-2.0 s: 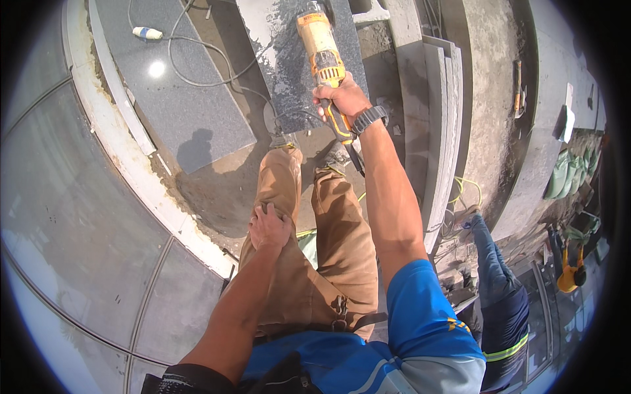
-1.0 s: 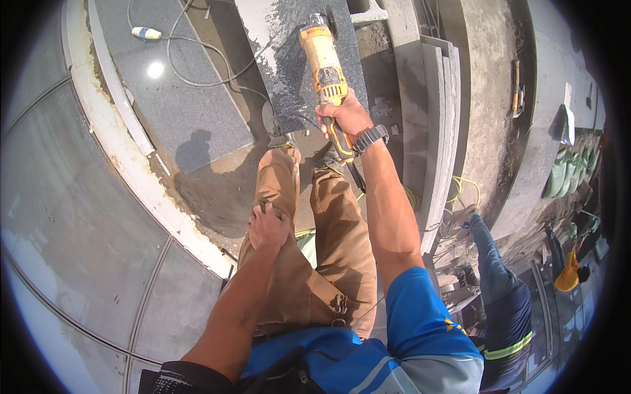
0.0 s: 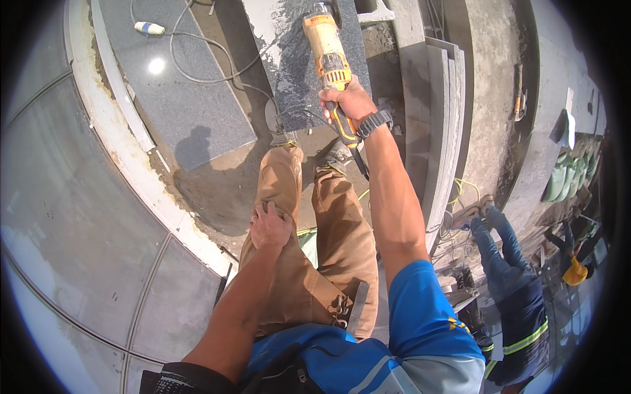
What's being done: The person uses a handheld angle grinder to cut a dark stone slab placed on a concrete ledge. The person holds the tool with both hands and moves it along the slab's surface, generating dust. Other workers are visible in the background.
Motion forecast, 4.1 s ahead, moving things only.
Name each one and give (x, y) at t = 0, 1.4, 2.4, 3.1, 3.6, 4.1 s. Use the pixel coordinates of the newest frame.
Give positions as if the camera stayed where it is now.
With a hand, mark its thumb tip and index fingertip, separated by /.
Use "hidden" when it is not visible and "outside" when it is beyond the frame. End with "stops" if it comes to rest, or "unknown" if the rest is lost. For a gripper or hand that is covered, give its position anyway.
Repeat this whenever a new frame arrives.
yellow angle grinder: (335, 72) (337, 79) (338, 90) (333, 67) (334, 77) (336, 93)
right hand: (319, 93)/(329, 83) (322, 102)/(334, 86) (323, 114)/(337, 96) (317, 89)/(328, 76) (319, 102)/(334, 85) (322, 117)/(337, 101)

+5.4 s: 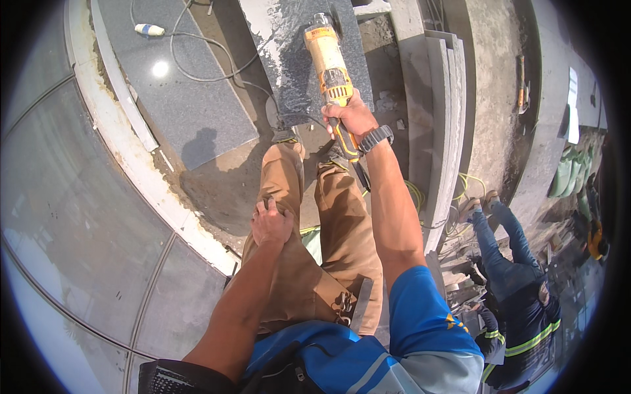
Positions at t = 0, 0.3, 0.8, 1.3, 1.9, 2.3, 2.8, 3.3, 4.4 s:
yellow angle grinder: (337, 87) (332, 69) (331, 63) (336, 87) (333, 70) (330, 60) (335, 79) (337, 93) (338, 100)
left hand: (286, 212)/(271, 199) (287, 212)/(271, 199) (287, 213)/(271, 201) (288, 213)/(272, 201) (300, 227)/(289, 212) stops
right hand: (322, 110)/(336, 94) (318, 91)/(330, 78) (317, 85)/(324, 75) (322, 110)/(335, 93) (317, 93)/(330, 79) (316, 82)/(321, 75) (322, 102)/(330, 89) (324, 116)/(337, 99) (325, 124)/(339, 105)

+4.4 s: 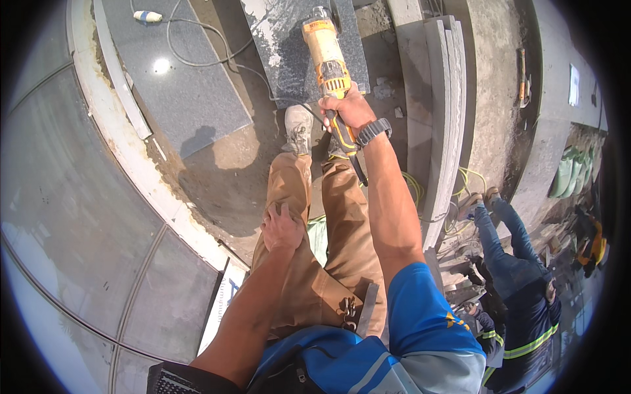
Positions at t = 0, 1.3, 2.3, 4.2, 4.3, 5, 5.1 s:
yellow angle grinder: (333, 80) (323, 32) (327, 43) (329, 62) (329, 64) (326, 49) (325, 44)
right hand: (319, 103)/(334, 86) (307, 54)/(312, 51) (310, 66)/(315, 62) (313, 84)/(319, 78) (314, 86)/(320, 80) (309, 71)/(315, 65) (308, 65)/(313, 61)

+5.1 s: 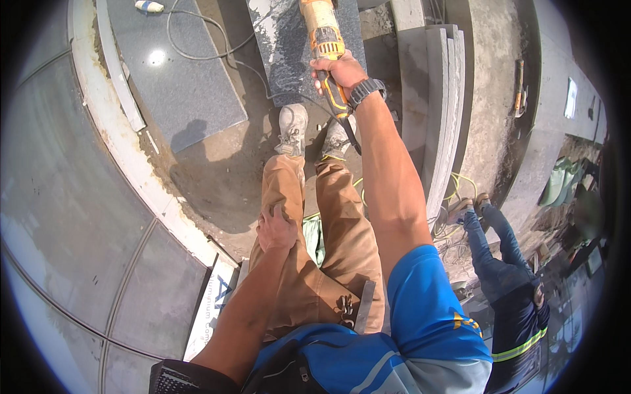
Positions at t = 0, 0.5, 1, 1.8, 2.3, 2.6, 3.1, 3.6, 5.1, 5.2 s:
yellow angle grinder: (328, 43) (329, 55) (333, 78) (342, 93) (344, 100) (344, 102) (343, 91) (336, 56) (337, 72) (335, 69)
left hand: (289, 221)/(276, 204) (288, 219)/(276, 201) (296, 39)/(283, 45) (336, 26)/(325, 32) (341, 32)/(327, 37) (338, 36)/(320, 40) (337, 25)/(319, 31) outside/(324, 2) (330, 7)/(333, 18) (330, 4)/(333, 15)
right hand: (310, 64)/(315, 60) (312, 76)/(317, 71) (317, 98)/(327, 87) (327, 115)/(341, 99) (329, 121)/(343, 105) (330, 122)/(343, 107) (328, 110)/(342, 93) (319, 75)/(333, 64) (321, 91)/(336, 76) (320, 89)/(335, 74)

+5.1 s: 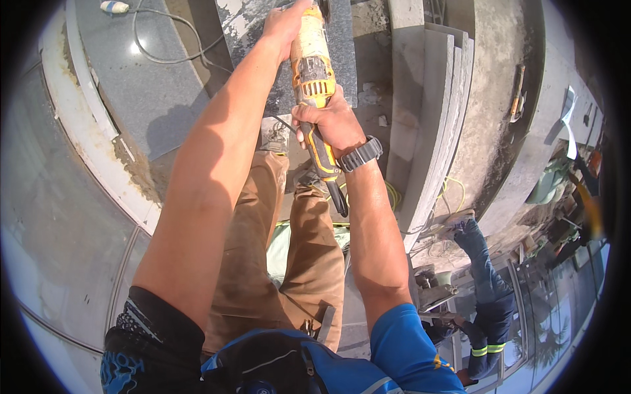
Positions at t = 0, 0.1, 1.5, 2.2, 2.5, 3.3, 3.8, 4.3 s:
yellow angle grinder: (314, 82) (313, 78) (314, 69) (316, 103) (315, 98) (314, 81) (318, 99) (320, 80)
left hand: (309, 1)/(312, 13) outside/(313, 9) outside/(318, 1) (310, 20)/(317, 34) (311, 17)/(315, 31) (308, 2)/(318, 14) (312, 17)/(319, 31) (311, 4)/(323, 11)
right hand: (293, 111)/(312, 89) (292, 108)/(312, 86) (293, 96)/(308, 81) (297, 134)/(315, 109) (296, 130)/(315, 105) (293, 110)/(309, 91) (297, 130)/(315, 107) (299, 112)/(316, 90)

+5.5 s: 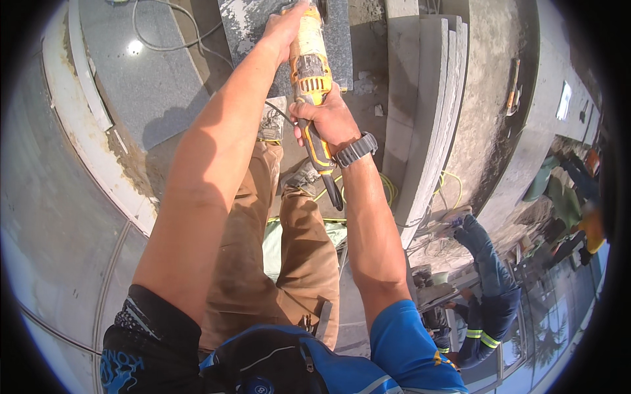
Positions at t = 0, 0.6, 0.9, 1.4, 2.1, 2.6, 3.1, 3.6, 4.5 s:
yellow angle grinder: (312, 78) (311, 58) (312, 84) (310, 70) (313, 89) (311, 68) (311, 90) (311, 100) (311, 75)
right hand: (291, 107)/(310, 87) (287, 88)/(307, 70) (291, 116)/(311, 95) (288, 97)/(302, 80) (293, 119)/(310, 99) (290, 95)/(305, 78) (291, 119)/(308, 100) (292, 132)/(312, 107) (291, 113)/(311, 87)

